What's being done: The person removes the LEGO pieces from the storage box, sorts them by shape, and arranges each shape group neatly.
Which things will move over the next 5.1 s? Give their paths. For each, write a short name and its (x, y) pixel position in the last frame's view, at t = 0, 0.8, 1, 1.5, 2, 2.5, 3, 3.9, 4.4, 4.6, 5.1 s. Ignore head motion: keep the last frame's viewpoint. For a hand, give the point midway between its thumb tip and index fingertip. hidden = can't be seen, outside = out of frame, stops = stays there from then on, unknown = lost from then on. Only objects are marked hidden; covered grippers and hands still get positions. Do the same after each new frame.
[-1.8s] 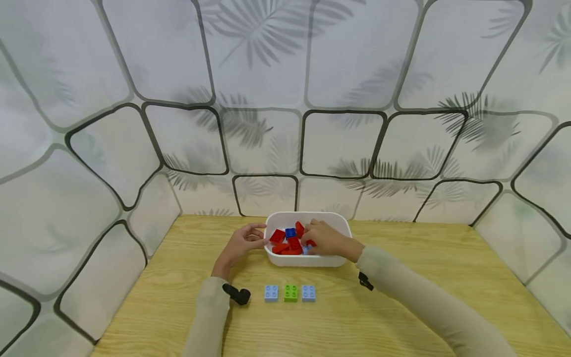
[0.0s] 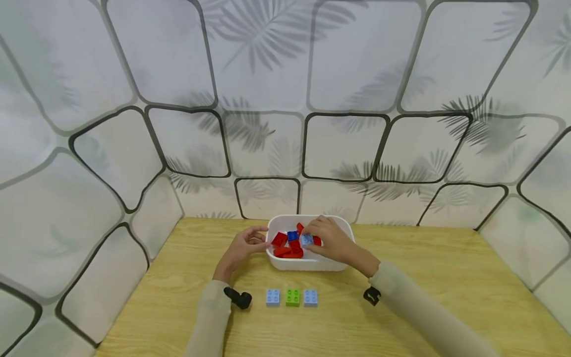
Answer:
light blue square LEGO brick: (306, 240) (322, 258) (324, 267) (324, 277) (325, 286) (329, 293) (327, 296) stops
right hand: (303, 242) (319, 260) (321, 268) (321, 279) (321, 288) (325, 294) (324, 297) stops

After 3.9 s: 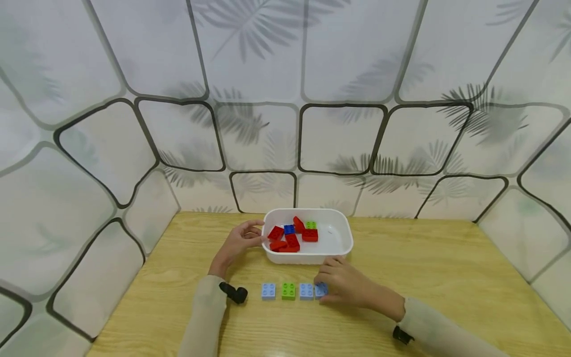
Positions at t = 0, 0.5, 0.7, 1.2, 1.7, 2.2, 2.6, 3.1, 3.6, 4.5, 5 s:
green square LEGO brick: (311, 225) (311, 225) (311, 225) (311, 225) (311, 225) (311, 225) (311, 225) (311, 225) (311, 227) (325, 232) (324, 234)
right hand: (316, 292) (318, 294) (317, 294) (316, 292) (322, 259) (322, 231) (319, 225) (315, 226) (314, 228) (325, 230) (323, 234)

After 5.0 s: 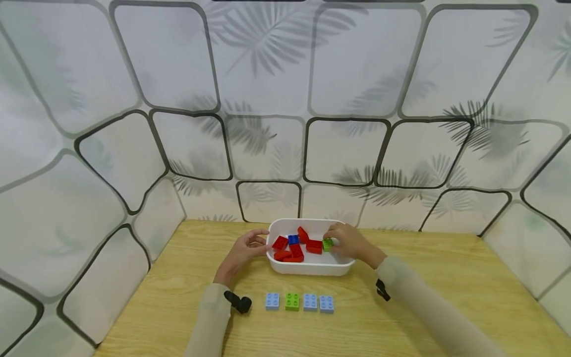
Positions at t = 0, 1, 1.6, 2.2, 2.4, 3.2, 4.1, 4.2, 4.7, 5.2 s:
green square LEGO brick: (328, 244) (328, 238) (329, 233) (327, 249) (329, 257) (338, 286) (345, 302) stops
right hand: (327, 244) (327, 240) (328, 234) (326, 251) (328, 258) (337, 287) (344, 303) stops

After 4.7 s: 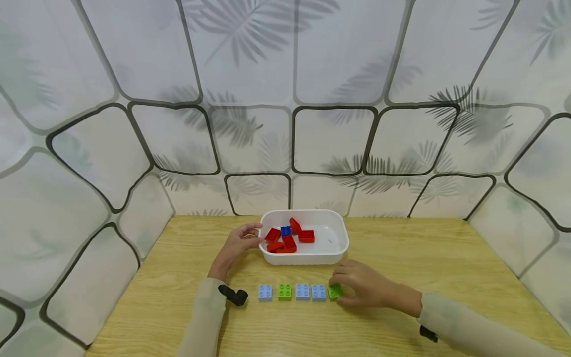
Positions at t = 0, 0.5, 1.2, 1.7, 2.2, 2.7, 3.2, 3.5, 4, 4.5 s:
right hand: (334, 292) (334, 292) (332, 292) (329, 290) (322, 274) (303, 245) (290, 226) (289, 226) (287, 229) (286, 230)

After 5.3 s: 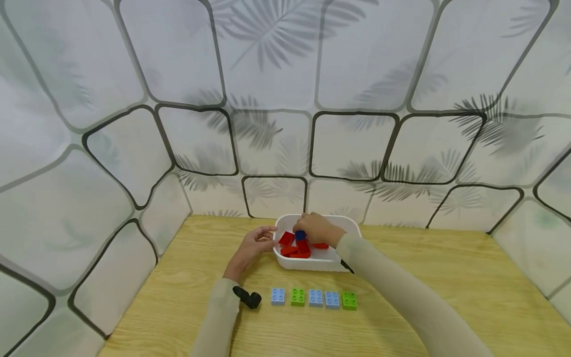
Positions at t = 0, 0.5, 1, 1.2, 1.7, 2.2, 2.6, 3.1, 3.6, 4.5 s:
dark blue square LEGO brick: (300, 235) (302, 235) (302, 236) (303, 236) (302, 232) (303, 229) (303, 228) (314, 244) (336, 262) (362, 282)
right hand: (300, 235) (303, 236) (303, 237) (304, 236) (303, 232) (303, 227) (304, 229) (314, 244) (335, 262) (362, 283)

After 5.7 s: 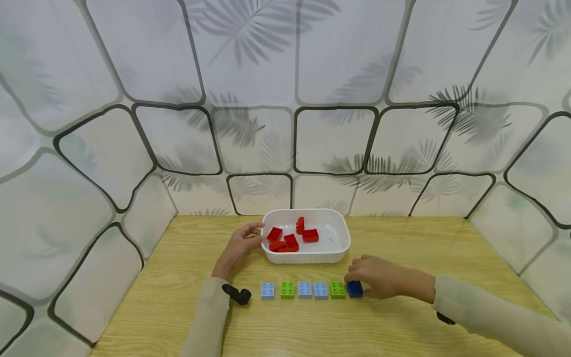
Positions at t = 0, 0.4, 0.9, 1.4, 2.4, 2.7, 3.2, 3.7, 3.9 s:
right hand: (355, 289) (354, 289) (355, 288) (353, 280) (315, 239) (301, 235) (291, 236) stops

